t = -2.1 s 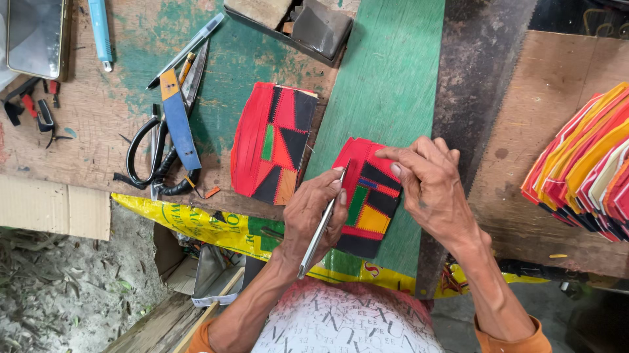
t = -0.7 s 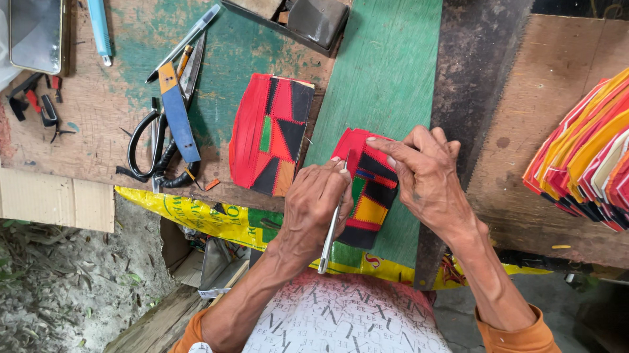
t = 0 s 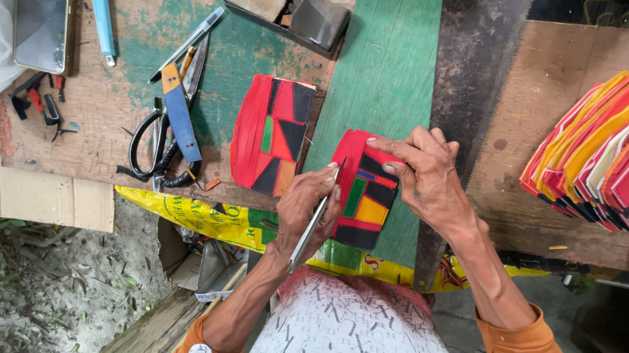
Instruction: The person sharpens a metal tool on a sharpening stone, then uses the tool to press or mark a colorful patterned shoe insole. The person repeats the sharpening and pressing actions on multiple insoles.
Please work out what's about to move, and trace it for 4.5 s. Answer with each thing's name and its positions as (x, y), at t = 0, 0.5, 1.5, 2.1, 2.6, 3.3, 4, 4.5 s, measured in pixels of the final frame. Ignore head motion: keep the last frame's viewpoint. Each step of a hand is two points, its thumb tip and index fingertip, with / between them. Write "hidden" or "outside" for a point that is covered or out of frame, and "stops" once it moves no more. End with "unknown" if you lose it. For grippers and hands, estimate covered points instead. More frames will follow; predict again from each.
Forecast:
flat steel skiving knife: (314, 220) (322, 216) (328, 220) (329, 217) (323, 217) (321, 215) (327, 217) (330, 216)
left hand: (336, 189)/(332, 182) (342, 184)/(337, 175) (345, 186)/(340, 181) (346, 189)/(342, 180) (343, 186)/(339, 179) (343, 184)/(337, 178) (345, 185)/(344, 178) (344, 191)/(344, 178)

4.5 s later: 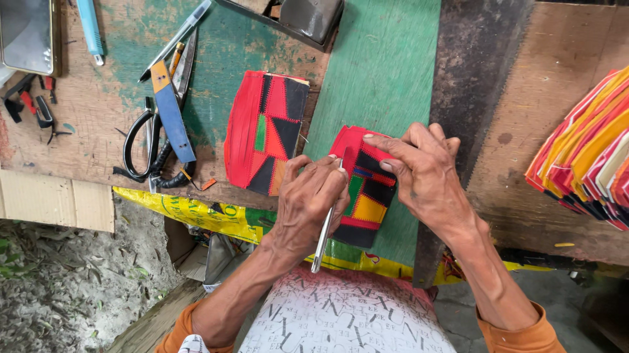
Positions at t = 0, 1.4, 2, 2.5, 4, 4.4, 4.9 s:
flat steel skiving knife: (327, 219) (315, 214) (322, 215) (326, 208) (328, 218) stops

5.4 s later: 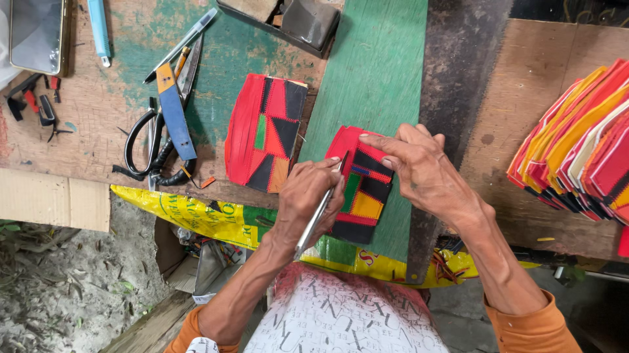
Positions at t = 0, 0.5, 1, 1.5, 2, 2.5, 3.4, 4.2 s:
flat steel skiving knife: (319, 210) (313, 203) (319, 206) (326, 206) (326, 211) (312, 201) (331, 205) (251, 269)
red patchwork piece with blue strip: (358, 185) (358, 183) (358, 182) (359, 181) (359, 185) (358, 183) (361, 180) (345, 193)
left hand: (341, 183)/(339, 179) (339, 171)/(332, 174) (342, 173)/(338, 172) (347, 176)/(345, 173) (343, 182)/(341, 176) (337, 172)/(331, 170) (349, 168)/(344, 169) (280, 238)/(266, 238)
right hand: (385, 160)/(361, 140) (385, 158)/(364, 137) (385, 157)/(363, 136) (384, 155)/(363, 136) (386, 156)/(361, 138) (387, 157)/(363, 138) (388, 154)/(364, 134) (375, 170)/(380, 117)

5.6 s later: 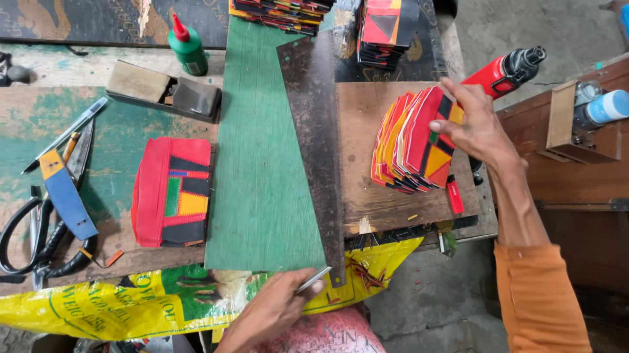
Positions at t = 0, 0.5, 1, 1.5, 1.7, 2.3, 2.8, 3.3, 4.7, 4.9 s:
flat steel skiving knife: (312, 281) (187, 257) (110, 263) (113, 257) (117, 256) (108, 258) (112, 262) (124, 261) (239, 282) (239, 282)
red patchwork piece with yellow triangle: (439, 137) (465, 125) (300, 193) (300, 193) (300, 193) (287, 189) (253, 193) (250, 195) (242, 182) (242, 182)
rusty hand saw blade: (316, 137) (278, 137) (241, 127) (242, 136) (246, 134) (237, 129) (237, 138) (241, 140) (292, 147) (292, 148)
stack of red and yellow patchwork pieces: (408, 142) (408, 142) (408, 142) (417, 134) (405, 122) (384, 115) stops
left hand: (320, 287)/(312, 291) (239, 266)/(234, 253) (152, 240)/(162, 240) (153, 244)/(165, 244) (155, 242)/(165, 243) (153, 242)/(160, 246) (158, 244)/(166, 252) (166, 246)/(173, 252) (266, 269)/(270, 284) (267, 270)/(270, 284)
right hand: (433, 124)/(446, 79) (495, 108)/(518, 83) (368, 203)/(379, 189) (423, 148)/(434, 129) (411, 136)/(420, 118) (296, 237)/(298, 196) (246, 232)/(256, 190) (238, 233)/(251, 191) (279, 169)/(277, 145) (279, 169)/(277, 145)

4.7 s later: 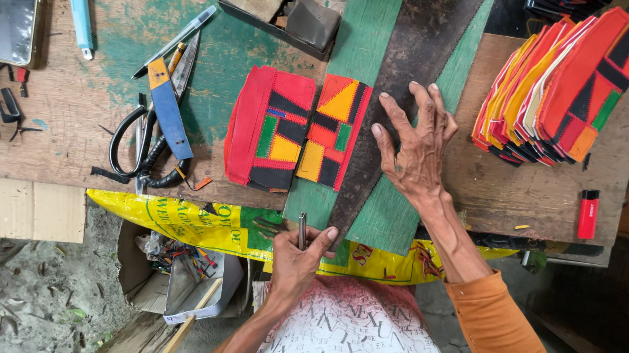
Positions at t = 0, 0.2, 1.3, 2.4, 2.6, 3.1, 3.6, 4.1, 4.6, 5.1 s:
flat steel skiving knife: (303, 233) (303, 233) (305, 234) (303, 234) (304, 234) (303, 234) (266, 247) (291, 244) (270, 209) (326, 151)
rusty hand saw blade: (395, 103) (395, 104) (392, 108) (391, 109) (392, 108) (391, 109) (396, 91) (396, 86) (394, 92) (393, 91)
left hand: (333, 230)/(331, 244) (333, 231)/(331, 244) (330, 233)/(330, 246) (330, 233)/(330, 249) (330, 233)/(329, 248) (330, 233)/(330, 247) (299, 232)/(294, 199) (310, 219)/(304, 206) (302, 176)/(297, 168) (351, 125)/(346, 117)
right hand: (376, 128)/(383, 98) (376, 127)/(383, 98) (372, 132)/(381, 103) (372, 134)/(382, 105) (372, 135)/(381, 106) (355, 162)/(373, 107) (352, 168)/(366, 120) (352, 176)/(365, 119) (351, 181)/(366, 117) (353, 182)/(367, 116)

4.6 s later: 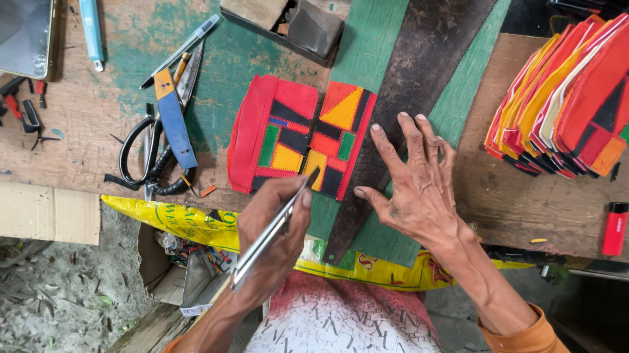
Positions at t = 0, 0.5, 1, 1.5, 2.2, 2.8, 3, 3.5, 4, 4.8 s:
flat steel skiving knife: (272, 231) (333, 165) (337, 164) (338, 167) (344, 171) (326, 238) (325, 240) (324, 180) (336, 166) (342, 181)
rusty hand saw blade: (407, 101) (406, 98) (408, 102) (405, 108) (401, 112) (401, 115) (401, 115) (405, 106) (401, 107) (398, 116)
left hand: (305, 197)/(301, 188) (360, 137)/(355, 128) (362, 137)/(358, 128) (365, 138)/(360, 132) (371, 140)/(360, 139) (347, 206)/(344, 197) (347, 206)/(343, 195) (350, 152)/(348, 141) (362, 138)/(357, 129) (368, 149)/(358, 148)

